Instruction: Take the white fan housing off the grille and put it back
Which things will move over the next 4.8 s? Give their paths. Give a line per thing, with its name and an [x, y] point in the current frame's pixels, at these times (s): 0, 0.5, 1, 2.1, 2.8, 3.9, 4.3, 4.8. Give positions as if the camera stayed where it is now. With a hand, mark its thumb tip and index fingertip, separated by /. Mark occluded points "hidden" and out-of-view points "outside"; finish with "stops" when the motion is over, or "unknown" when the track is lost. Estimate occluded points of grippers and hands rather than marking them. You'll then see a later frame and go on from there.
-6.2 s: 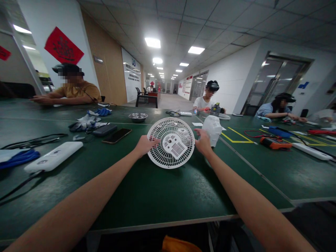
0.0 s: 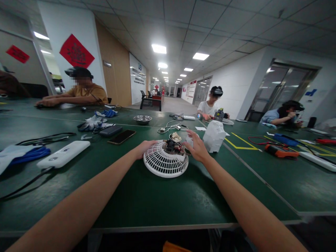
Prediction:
white vented fan motor housing: [190, 141] [192, 142] hidden [185, 134] [174, 143] [174, 145] stops
left hand: [159, 142]/[160, 144] [159, 142]/[158, 146] [160, 141]/[158, 147] [160, 141]/[157, 148] [158, 136]/[158, 138] [170, 154]/[170, 145] [169, 154]/[170, 144] [168, 152]/[169, 132]
right hand: [185, 142]/[186, 131] [191, 145]/[196, 134] unknown

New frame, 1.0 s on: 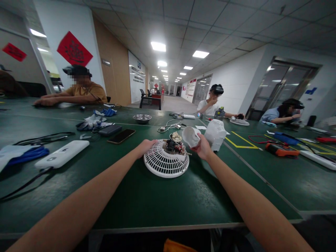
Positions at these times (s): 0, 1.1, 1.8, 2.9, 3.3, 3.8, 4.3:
white vented fan motor housing: hidden [185, 133] [174, 142] [174, 144] stops
left hand: [159, 140]/[157, 146] [160, 140]/[157, 147] [157, 135]/[158, 137] [170, 153]/[170, 144] [169, 153]/[170, 143] [168, 151]/[169, 131] [173, 157]/[173, 131]

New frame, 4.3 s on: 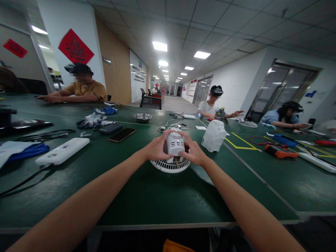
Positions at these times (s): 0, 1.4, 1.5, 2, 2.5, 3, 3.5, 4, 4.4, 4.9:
left hand: [174, 156]/[174, 130] [172, 158]/[172, 129] [172, 157]/[171, 129] [166, 141]/[164, 132] [161, 140]/[160, 137] stops
right hand: [179, 153]/[179, 131] [182, 157]/[178, 134] [183, 156]/[179, 133] [191, 143]/[186, 135] [181, 147]/[184, 133] [181, 148]/[182, 129] stops

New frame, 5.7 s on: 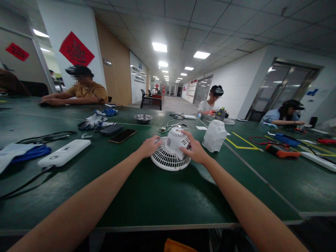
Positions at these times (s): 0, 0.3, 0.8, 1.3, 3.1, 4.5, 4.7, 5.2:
white round fan grille with motor: [171, 155] [170, 155] [170, 155] [169, 154] [174, 147] [168, 144] stops
white vented fan motor housing: [177, 141] [177, 141] [178, 141] [178, 139] [200, 138] stops
left hand: [162, 141]/[160, 138] [162, 141]/[160, 138] [162, 141]/[160, 138] [155, 137]/[153, 146] [164, 138]/[163, 139] [159, 137]/[157, 138] stops
right hand: [181, 148]/[182, 131] [182, 148]/[182, 131] [181, 148]/[182, 131] [179, 154]/[184, 129] [197, 136]/[199, 133] [214, 137]/[230, 132] [212, 139]/[228, 132] [210, 143]/[222, 139]

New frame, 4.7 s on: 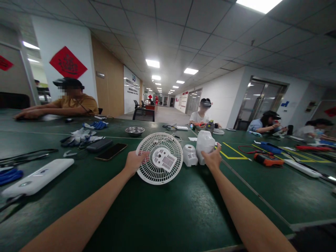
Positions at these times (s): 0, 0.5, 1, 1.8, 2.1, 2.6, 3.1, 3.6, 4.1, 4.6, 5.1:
white round fan grille with motor: [160, 159] [159, 158] [160, 158] [159, 159] [160, 158] [160, 157] [160, 157] [160, 157] [159, 164] [158, 171] [159, 172]
white vented fan motor housing: [190, 155] [190, 155] [190, 155] hidden hidden [186, 144] [181, 153] [180, 154] [180, 154] [178, 153] [182, 150]
larger white plastic housing: [205, 146] [206, 147] [199, 137] [209, 146] [209, 146] [207, 151] stops
right hand: [203, 151]/[218, 144] [201, 155]/[213, 151] [193, 145]/[207, 140] [208, 147]/[221, 142] [210, 144]/[221, 139] [186, 151]/[195, 143] [180, 157]/[187, 150] [174, 154]/[166, 162] [174, 161]/[177, 151] [178, 157]/[181, 148] [189, 149]/[185, 150]

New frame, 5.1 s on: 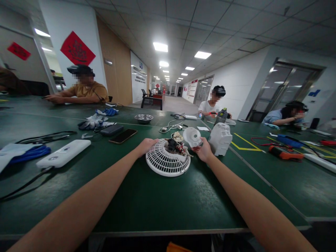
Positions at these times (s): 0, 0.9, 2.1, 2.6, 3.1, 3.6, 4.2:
white round fan grille with motor: [168, 157] [168, 164] [168, 164] [168, 164] [168, 164] [168, 164] [173, 161]
white vented fan motor housing: [192, 137] [176, 141] [176, 145] [176, 145] [175, 146] [176, 146] [181, 142]
left hand: [160, 140]/[158, 145] [171, 148]/[171, 140] [171, 155]/[170, 143] [171, 155]/[171, 143] [171, 154]/[171, 144] [171, 154]/[171, 144] [173, 152]/[176, 139]
right hand: [199, 137]/[195, 138] [182, 152]/[183, 131] [180, 154]/[183, 134] [181, 153]/[182, 132] [180, 154]/[182, 130] [180, 155]/[181, 132] [186, 157]/[191, 135]

